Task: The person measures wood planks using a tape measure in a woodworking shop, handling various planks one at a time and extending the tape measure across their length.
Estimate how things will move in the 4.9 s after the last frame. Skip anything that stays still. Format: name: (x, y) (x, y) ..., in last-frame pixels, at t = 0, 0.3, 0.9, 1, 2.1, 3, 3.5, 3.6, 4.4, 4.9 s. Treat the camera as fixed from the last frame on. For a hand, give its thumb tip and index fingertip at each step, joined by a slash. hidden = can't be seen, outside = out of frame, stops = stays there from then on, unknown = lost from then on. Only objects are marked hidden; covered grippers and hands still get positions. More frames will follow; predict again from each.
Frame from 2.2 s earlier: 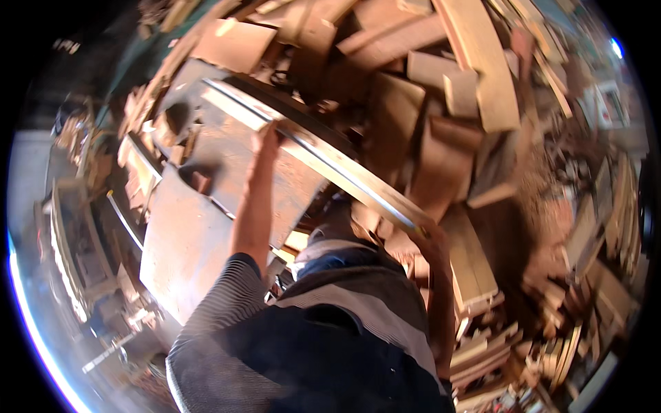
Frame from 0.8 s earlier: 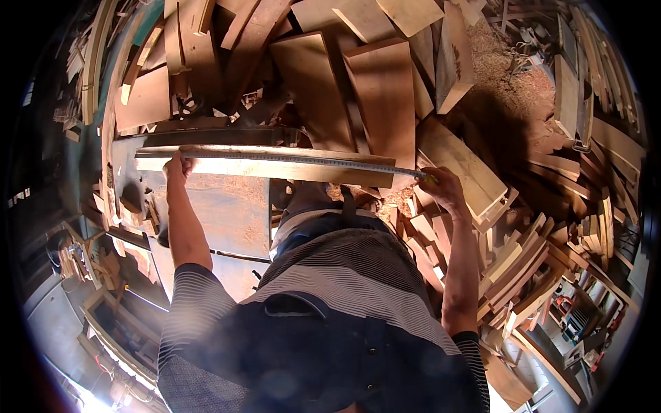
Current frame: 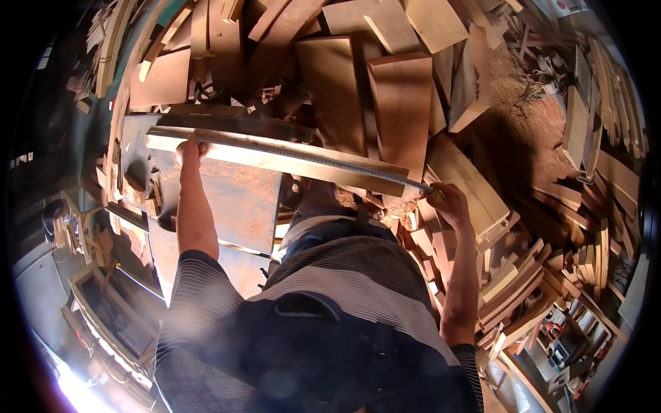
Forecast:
yellow tape measure: (436, 193) (420, 194) (423, 216) (436, 222) (455, 274) (486, 267) (443, 290) (440, 296) (381, 306) (361, 310)
long pale grooved wood plank: (277, 157) (271, 155) (260, 153) (269, 152) (350, 191) (392, 271) outside outside (326, 316) (286, 314)
left hand: (193, 133)/(197, 143) (193, 126)/(194, 136) (263, 148)/(241, 155) (270, 154)/(242, 165) (345, 193)/(337, 158) (357, 298)/(416, 245) outside/(336, 389) outside/(313, 388) (339, 327)/(317, 326) (311, 321)/(287, 315)
right hand: (430, 199)/(433, 185) (420, 203)/(422, 191) (423, 208)/(420, 197) (436, 208)/(431, 200) (462, 261)/(457, 261) (495, 257)/(492, 254) (445, 279)/(443, 276) (434, 286)/(433, 283) (361, 298)/(356, 291) (343, 297)/(343, 293)

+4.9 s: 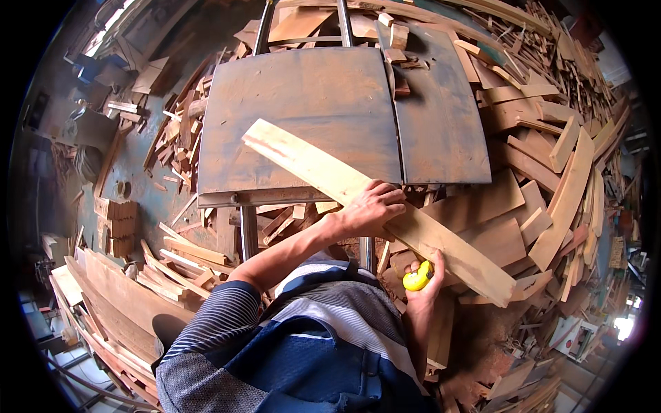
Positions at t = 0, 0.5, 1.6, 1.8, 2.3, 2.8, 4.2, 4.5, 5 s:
yellow tape measure: (417, 277) (430, 250) (453, 211) (451, 208) (456, 211) (455, 210) (440, 214) (393, 235) (394, 260)
long pale grooved wood plank: (380, 204) (380, 191) (376, 182) (372, 187) (376, 191) (374, 189) (367, 186) (385, 175) (385, 175)
left hand: (389, 234)/(403, 206) (334, 195)/(335, 164) (340, 196)/(343, 166) (334, 185)/(341, 170) (337, 187)/(343, 172) (338, 186)/(341, 172) (332, 193)/(327, 169) (355, 211)/(351, 197) (373, 244)/(379, 239)
right hand: (440, 252)/(432, 253) (443, 224)/(437, 222) (455, 185)/(447, 188) (458, 183)/(449, 187) (462, 186)/(454, 189) (462, 184)/(453, 190) (444, 188)/(438, 196) (388, 213)/(388, 206) (374, 242)/(370, 221)

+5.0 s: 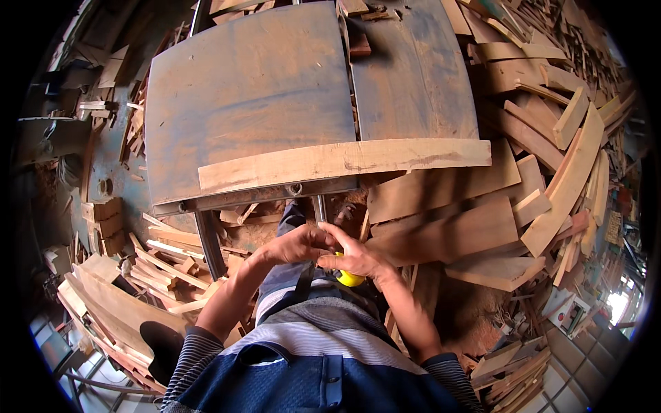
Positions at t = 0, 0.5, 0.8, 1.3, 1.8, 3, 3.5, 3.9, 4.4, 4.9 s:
yellow tape measure: (350, 274) (420, 179) (416, 167) (414, 167) (343, 260) (275, 189) (283, 188) stops
left hand: (327, 254)/(335, 246) (194, 169)/(193, 178) (201, 165)/(201, 172) (201, 165)/(201, 172) (255, 180)/(261, 173) (291, 170)/(284, 174) (298, 168)/(289, 171) (298, 166)/(286, 170) (298, 166)/(288, 170) (301, 168)/(291, 173)
right hand: (323, 259)/(325, 224) (410, 159)/(413, 161) (412, 145)/(416, 147) (409, 147)/(413, 148) (340, 234)/(335, 236) (377, 160)/(374, 160) (379, 162)/(376, 164) (380, 162)/(378, 166) (400, 169)/(397, 130) (414, 158)/(404, 134)

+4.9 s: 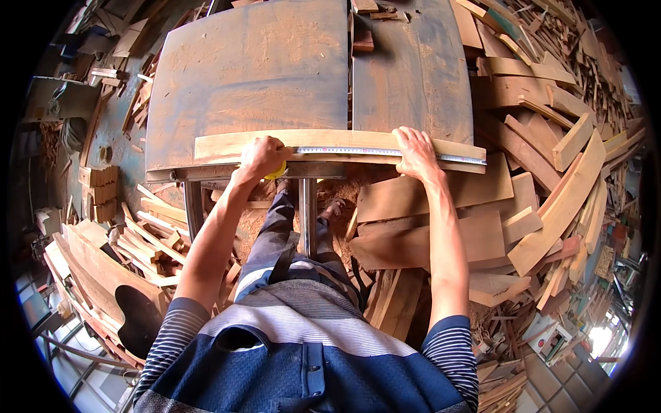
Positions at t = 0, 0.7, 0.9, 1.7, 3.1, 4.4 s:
yellow tape measure: (275, 169) (277, 171) (276, 170) (277, 169) (338, 254) (413, 167)
left hand: (290, 151)/(281, 156) (293, 153)/(284, 155) (293, 152)/(283, 154) (292, 152)/(283, 154) (338, 226)/(340, 229) (199, 149)/(198, 159)
right hand: (404, 156)/(397, 131) (394, 165)/(410, 145) (388, 179)/(396, 172) (379, 191)/(383, 186) (353, 224)/(345, 193) (410, 154)/(415, 154)

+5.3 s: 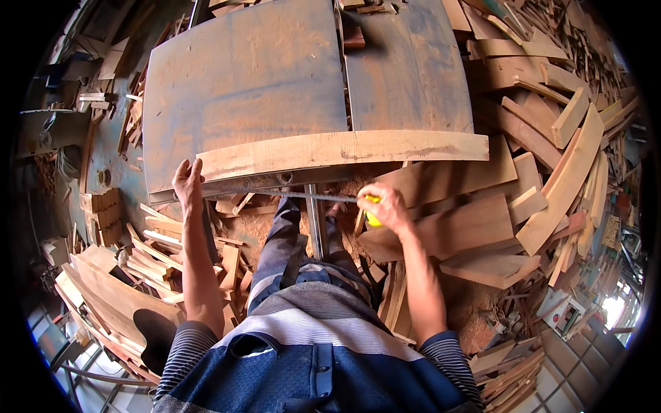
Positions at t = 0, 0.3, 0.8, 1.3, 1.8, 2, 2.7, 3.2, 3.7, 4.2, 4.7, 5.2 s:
yellow tape measure: (373, 211) (393, 257) (425, 262) (417, 257) (422, 228) (436, 174) (428, 182) (423, 186) (371, 288) (381, 318) (380, 336) (361, 345)
long pale grooved wood plank: (343, 148) (342, 148) (342, 147) (337, 94) (331, 45) (269, 42) (268, 73) (274, 103) (286, 120) (413, 201) (425, 302) (418, 321)
short pale sawn plank piece: hidden hidden hidden hidden hidden (405, 37) (408, 44) (408, 146) (412, 259) (437, 306) (444, 330) (421, 337)
left hand: (194, 161)/(191, 162) (261, 161)/(240, 139) (300, 170)/(288, 135) (295, 118)/(284, 86) (293, 68)/(283, 40) (293, 58)/(283, 32) (298, 90)/(285, 61) (294, 126)/(281, 88) (281, 129)/(280, 99) (394, 205)/(402, 180) (420, 301)/(430, 280) (430, 296)/(427, 287)
right hand: (362, 200)/(363, 198) (390, 241)/(386, 240) (436, 248)/(430, 244) (429, 242)/(424, 240) (433, 210)/(428, 209) (437, 149)/(438, 150) (429, 60)/(422, 37) (406, 162)/(423, 159) (379, 272)/(394, 256) (394, 305)/(412, 288) (400, 318)/(426, 327) (381, 337)/(398, 319)

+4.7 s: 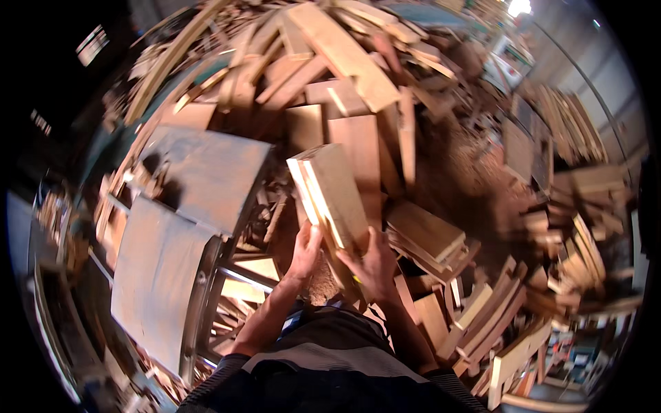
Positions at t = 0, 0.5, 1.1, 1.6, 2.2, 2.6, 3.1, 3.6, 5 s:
yellow tape measure: (357, 278) (381, 299) (417, 332) (434, 340) (485, 346) (457, 345) (468, 363) (442, 353) (336, 242)
long pale grooved wood plank: (320, 225) (354, 237) (432, 294) (450, 312) (493, 314) (504, 321) (503, 320) (503, 320) hidden
short pale sawn plank piece: (341, 212) (367, 235) (440, 290) (458, 308) (499, 310) (514, 322) (511, 319) (511, 319) hidden
narrow light wood plank: hidden (515, 307) (515, 307) (515, 307) (515, 307) (515, 307) (515, 307) (493, 298) (241, 212)
left hand: (322, 229)/(320, 215) (334, 218)/(345, 218) (373, 283)/(370, 276) (336, 294)/(329, 292) (324, 290)/(317, 287) (328, 290)/(321, 287) (301, 294)/(295, 291) (382, 284)/(381, 282) (245, 204)/(269, 197)
right hand: (340, 253)/(369, 228) (364, 277)/(369, 254) (417, 308)/(416, 305) (441, 319)/(436, 322) (493, 326)/(487, 330) (472, 327)/(481, 332) (478, 346)/(488, 354) (460, 329)/(455, 323) (343, 228)/(327, 223)

